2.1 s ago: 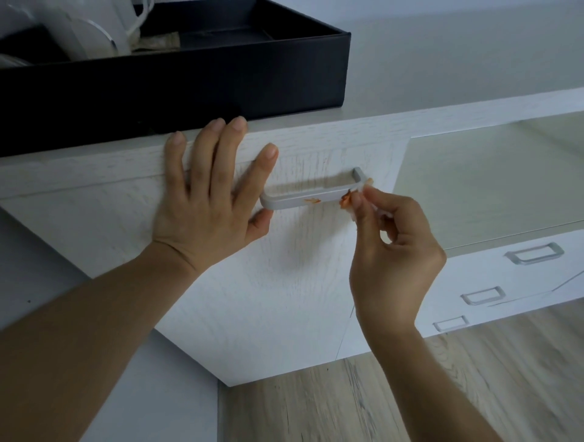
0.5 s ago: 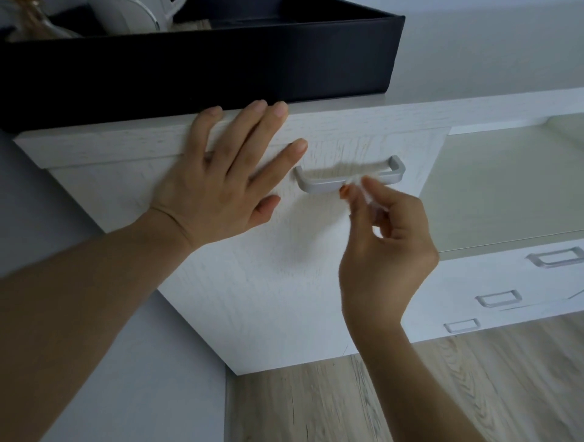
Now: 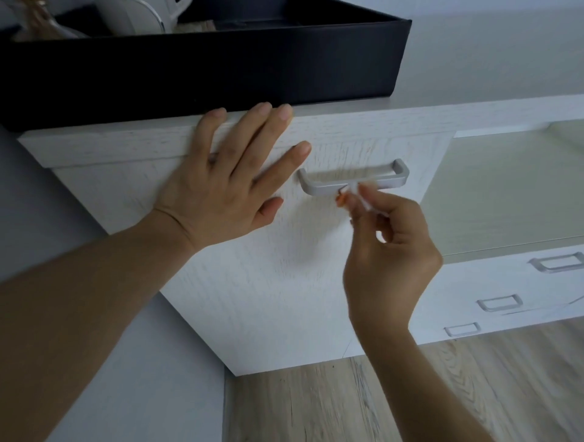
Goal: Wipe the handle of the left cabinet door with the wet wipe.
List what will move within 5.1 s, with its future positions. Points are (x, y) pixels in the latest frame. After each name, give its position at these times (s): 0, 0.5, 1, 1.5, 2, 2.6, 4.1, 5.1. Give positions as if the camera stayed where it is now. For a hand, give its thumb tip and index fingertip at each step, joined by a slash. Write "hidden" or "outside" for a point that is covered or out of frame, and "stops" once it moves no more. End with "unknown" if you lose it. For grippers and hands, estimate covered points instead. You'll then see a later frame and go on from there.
crumpled white wet wipe with orange stains: (350, 194) (341, 196) (326, 198) (294, 202) (381, 196) (413, 184) hidden hidden
right hand: (363, 190)/(375, 183) (346, 196)/(355, 191) (337, 196)/(339, 192) (297, 196)/(302, 192) (388, 187)/(391, 188) (419, 178)/(413, 179) unknown

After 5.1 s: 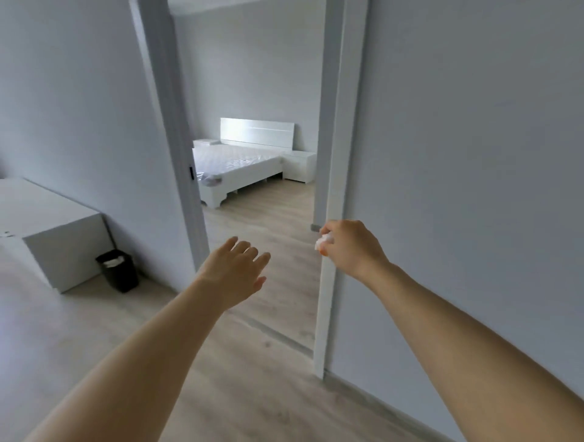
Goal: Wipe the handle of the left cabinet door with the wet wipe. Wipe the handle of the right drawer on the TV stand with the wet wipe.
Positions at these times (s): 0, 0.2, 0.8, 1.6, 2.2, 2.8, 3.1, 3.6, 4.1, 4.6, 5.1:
crumpled white wet wipe with orange stains: (322, 242) (214, 228) (70, 183) outside outside outside outside (6, 223) (15, 237) (14, 234) (8, 235)
left hand: (269, 272)/(271, 246) (165, 262)/(171, 238) (31, 207)/(38, 193) outside outside outside outside outside/(0, 210) (18, 234)/(13, 219) stops
right hand: (325, 238)/(323, 237) (209, 223)/(211, 219) (66, 182)/(70, 180) outside outside outside outside (5, 222)/(6, 223) (15, 238)/(16, 235) (13, 234)/(16, 232) (9, 234)/(8, 232)

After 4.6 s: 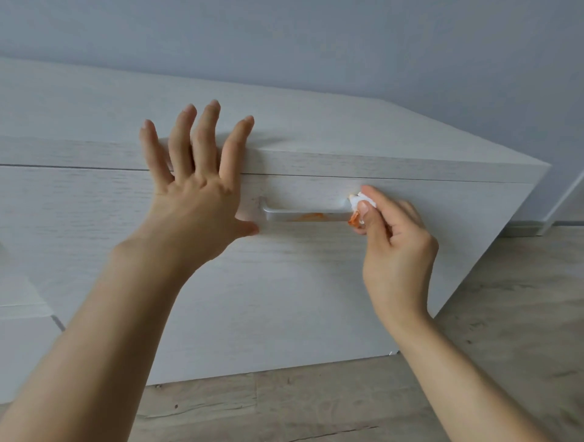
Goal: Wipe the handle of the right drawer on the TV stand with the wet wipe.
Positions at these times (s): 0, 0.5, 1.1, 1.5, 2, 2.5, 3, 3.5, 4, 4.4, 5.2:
crumpled white wet wipe with orange stains: (360, 207) (359, 218) (359, 209) (367, 217) (364, 224) (346, 219) (342, 226) (354, 224) (337, 226) (338, 225) (309, 222)
left hand: (255, 228)/(233, 115) (249, 231)/(233, 121) (250, 233)/(234, 125) (249, 234)/(232, 125) (247, 234)/(232, 123) (248, 234)/(231, 123) (249, 234)/(232, 124) (249, 234)/(234, 124) (249, 232)/(235, 123) (257, 236)/(234, 132) (259, 233)/(238, 131)
right hand: (369, 201)/(363, 187) (364, 210)/(366, 198) (363, 205)/(354, 191) (368, 208)/(358, 205) (361, 213)/(359, 206) (357, 215)/(352, 196) (354, 213)/(350, 205) (349, 218)/(351, 207) (333, 218)/(335, 207) (331, 214)/(332, 204) (320, 217)/(320, 208)

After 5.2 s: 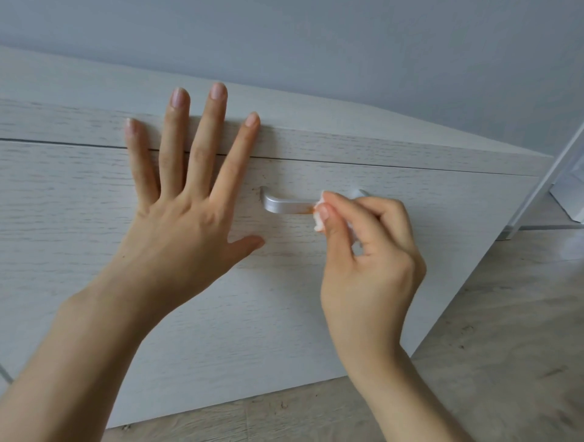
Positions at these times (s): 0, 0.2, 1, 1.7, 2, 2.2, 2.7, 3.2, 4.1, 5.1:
crumpled white wet wipe with orange stains: (322, 215) (325, 217) (352, 222) (322, 220) (331, 220) (306, 219) (307, 221) (306, 219) (300, 233) (355, 231)
right hand: (335, 209)/(334, 198) (336, 209)/(335, 196) (353, 209)/(367, 191) (333, 207)/(338, 192) (337, 207)/(345, 190) (317, 205)/(321, 190) (320, 205)/(323, 191) (311, 207)/(318, 190) (308, 214)/(311, 198) (362, 206)/(365, 209)

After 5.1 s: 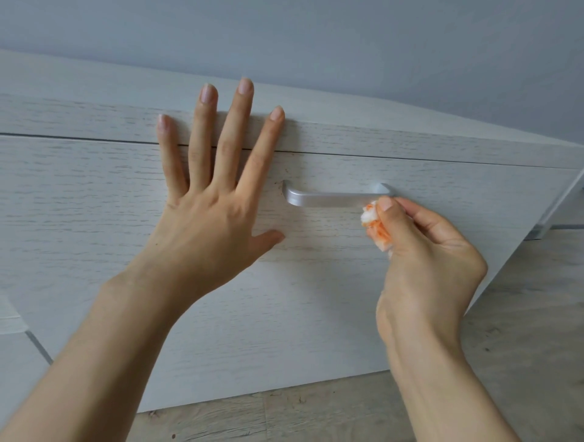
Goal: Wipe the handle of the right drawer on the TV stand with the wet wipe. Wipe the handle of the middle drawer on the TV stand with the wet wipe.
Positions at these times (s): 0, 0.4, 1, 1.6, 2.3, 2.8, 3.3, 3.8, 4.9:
crumpled white wet wipe with orange stains: (377, 224) (398, 207) (185, 182) outside outside outside outside outside outside
left hand: (277, 230)/(263, 102) (278, 230)/(265, 99) (117, 289)/(89, 165) outside outside outside outside outside outside
right hand: (384, 200)/(388, 202) (405, 190)/(398, 188) (190, 157)/(182, 155) outside outside outside outside outside outside

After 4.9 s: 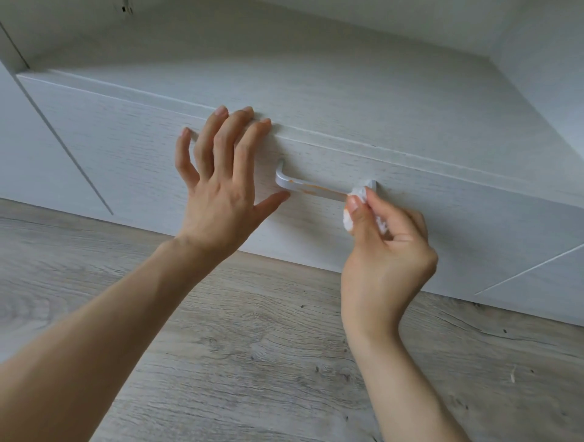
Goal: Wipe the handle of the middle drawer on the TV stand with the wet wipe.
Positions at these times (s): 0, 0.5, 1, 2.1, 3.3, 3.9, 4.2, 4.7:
crumpled white wet wipe with orange stains: (360, 210) (366, 215) (323, 203) (322, 184) (287, 177) (318, 194) (304, 189) (373, 202)
left hand: (290, 180)/(252, 119) (278, 185)/(253, 119) (275, 187)/(252, 119) (272, 191)/(252, 119) (273, 186)/(254, 119) (270, 190)/(253, 120) (274, 185)/(251, 118) (264, 189)/(250, 118)
right hand: (351, 197)/(372, 178) (365, 198)/(374, 185) (328, 191)/(328, 181) (324, 183)/(325, 176) (290, 169)/(293, 173) (305, 179)/(310, 182) (289, 170)/(297, 182) (359, 195)/(365, 190)

